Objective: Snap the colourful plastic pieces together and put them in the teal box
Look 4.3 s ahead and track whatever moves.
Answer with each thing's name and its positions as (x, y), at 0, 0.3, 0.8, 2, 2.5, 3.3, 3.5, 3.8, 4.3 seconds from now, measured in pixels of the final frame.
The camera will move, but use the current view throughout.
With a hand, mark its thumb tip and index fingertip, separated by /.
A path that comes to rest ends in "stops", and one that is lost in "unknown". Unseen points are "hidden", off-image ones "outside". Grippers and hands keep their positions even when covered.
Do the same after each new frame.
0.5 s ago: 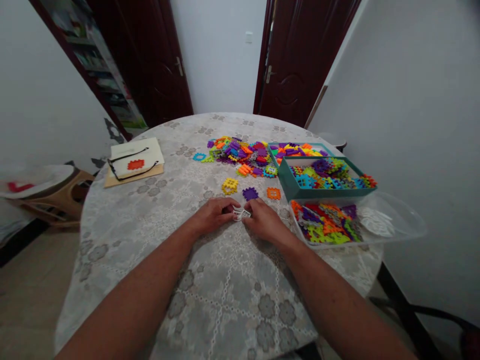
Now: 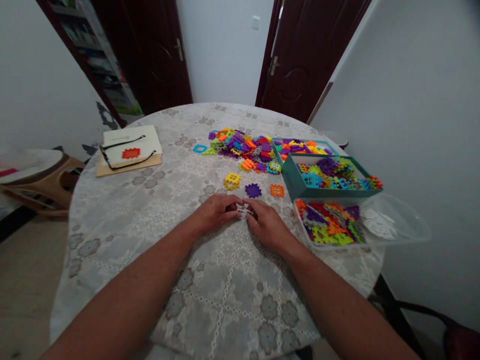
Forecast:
yellow square plastic piece: (232, 181) (232, 181) (232, 181) (232, 181) (232, 181) (230, 186) (228, 186) (222, 182) (225, 190)
purple square plastic piece: (253, 190) (253, 190) (253, 190) (240, 201) (238, 180) (228, 196) (227, 192) (222, 191) (224, 196)
orange square plastic piece: (277, 190) (277, 190) (277, 190) (277, 190) (277, 190) (277, 190) (277, 190) (261, 191) (234, 193)
left hand: (240, 214)/(243, 209) (241, 209)/(237, 211) (226, 191)/(227, 190) (224, 199)/(228, 191) (224, 198)/(227, 192) (219, 196)/(224, 195) (221, 195)/(224, 182) (219, 194)/(224, 184) (218, 198)/(226, 190)
right hand: (248, 217)/(239, 202) (245, 213)/(239, 204) (403, 197)/(396, 186) (246, 197)/(245, 195) (245, 178)/(242, 178) (232, 194)/(236, 190) (229, 193)/(233, 188) (246, 186)/(248, 180) (240, 197)/(235, 189)

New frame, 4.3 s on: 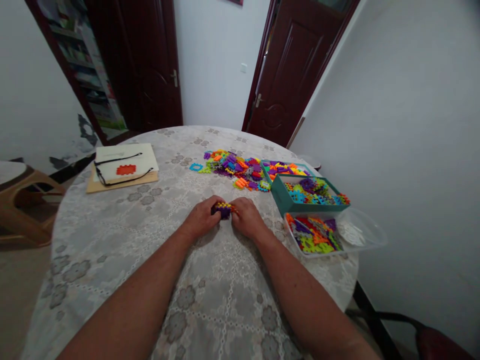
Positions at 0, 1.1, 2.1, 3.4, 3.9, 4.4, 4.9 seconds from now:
purple square plastic piece: (223, 212) (223, 211) (302, 176) (303, 184) stops
pile of colourful plastic pieces: (235, 167) (235, 167) (235, 167) (235, 167) (235, 167) (237, 176) (237, 184)
left hand: (218, 214)/(225, 206) (217, 211)/(224, 193) (223, 210)/(225, 205) (225, 200)/(227, 197) (259, 156)/(261, 150) (257, 162)/(256, 162) (255, 175)/(255, 175)
right hand: (237, 213)/(231, 205) (234, 205)/(227, 196) (304, 174)/(304, 166) (246, 270)/(242, 270) (221, 270)/(229, 269) unknown

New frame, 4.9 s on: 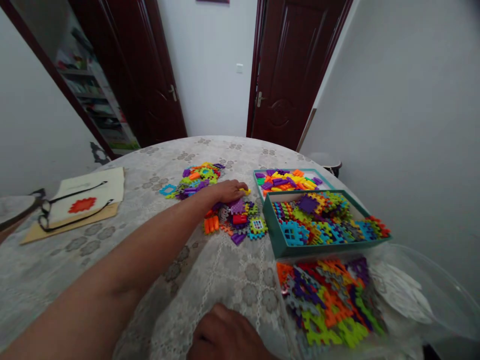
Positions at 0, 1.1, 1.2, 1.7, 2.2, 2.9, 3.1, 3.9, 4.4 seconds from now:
pile of colourful plastic pieces: (225, 205) (201, 231) (204, 230) (196, 241) (179, 262) (175, 261) (179, 250) stops
red ridged plastic piece: (239, 219) (210, 302) (209, 303) (174, 346) outside outside outside outside hidden
purple ridged plastic piece: hidden hidden hidden hidden hidden (199, 329) (203, 327) (215, 338) hidden
orange ridged plastic piece: (211, 224) (158, 254) stops
left hand: (244, 194)/(247, 191) (268, 262)/(270, 235) (268, 265)/(270, 240) (232, 310)/(245, 285) (193, 324)/(208, 295) (179, 333)/(183, 281) (186, 314)/(193, 274) (135, 286)/(152, 266) (145, 288)/(154, 272)
right hand: outside outside outside outside (210, 357)/(202, 355) (222, 325)/(208, 301) (206, 345)/(201, 314) (214, 345)/(206, 335) (178, 356)/(177, 348)

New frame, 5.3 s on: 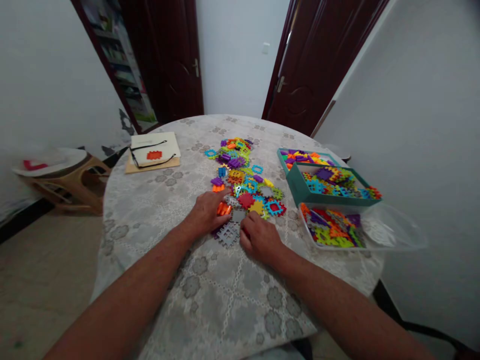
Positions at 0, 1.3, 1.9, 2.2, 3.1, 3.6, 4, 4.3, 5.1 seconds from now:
orange ridged plastic piece: (223, 209) (255, 212) (257, 212) (260, 209) (273, 202) (270, 202) (269, 204) (269, 205) (313, 134)
orange ridged plastic piece: (218, 188) (221, 189) (216, 188) (230, 198) (244, 199) (248, 214) hidden hidden hidden
purple ridged plastic piece: (217, 181) hidden (217, 183) (235, 191) (258, 202) (256, 205) (255, 211) (255, 213) (299, 140)
left hand: (227, 215)/(229, 191) (231, 196)/(225, 187) (217, 191)/(218, 183) (234, 200)/(239, 190) (249, 208)/(249, 187) (253, 218)/(259, 204) (255, 219)/(263, 204) (257, 221)/(264, 204) (238, 200)/(242, 194)
right hand: (242, 232)/(242, 231) (252, 217)/(251, 208) (253, 216)/(253, 213) (254, 213)/(255, 206) (263, 206)/(264, 205) (258, 207)/(262, 208) (257, 210)/(257, 205) (257, 210)/(257, 204) (300, 143)/(305, 142)

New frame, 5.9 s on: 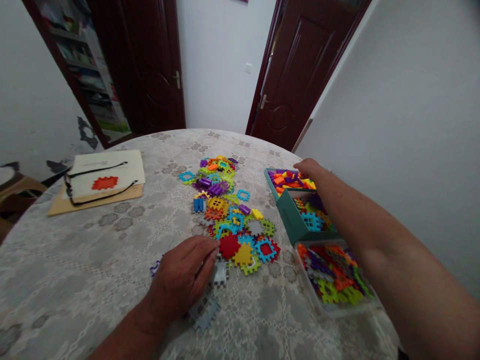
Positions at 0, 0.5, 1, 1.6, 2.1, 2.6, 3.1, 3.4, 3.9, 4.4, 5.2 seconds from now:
purple square plastic piece: (157, 268) hidden hidden (194, 273) (198, 267) (196, 281) (194, 278) (204, 276) (199, 292) (198, 291) (208, 280)
grey lattice plastic piece: (203, 309) (203, 309) (220, 282) (236, 255) hidden hidden hidden hidden hidden hidden hidden
left hand: (213, 254)/(221, 250) (201, 238)/(205, 231) (192, 231)/(190, 225) (203, 247)/(203, 241) (200, 279)/(197, 259) (196, 275)/(200, 255) (198, 301)/(196, 275) (203, 285)/(204, 271) (202, 294)/(207, 286) (188, 298)/(203, 277) (203, 288)/(209, 278)

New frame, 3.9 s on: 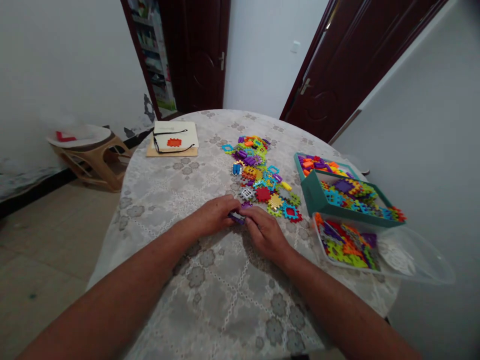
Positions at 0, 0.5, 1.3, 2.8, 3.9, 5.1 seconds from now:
purple square plastic piece: (236, 216) (234, 217) (241, 215) (243, 216) (245, 216) (342, 178)
yellow triangular plastic piece: (275, 201) (275, 201) (274, 201) (246, 209) (246, 212) hidden
left hand: (236, 220)/(239, 218) (228, 219)/(238, 211) (237, 218)/(241, 214) (240, 220)/(244, 213) (240, 220)/(250, 206) (238, 218)/(247, 205)
right hand: (250, 219)/(240, 213) (248, 214)/(248, 201) (271, 207)/(270, 200) (274, 207)/(275, 199) (256, 213)/(248, 213) (343, 175)/(346, 173)

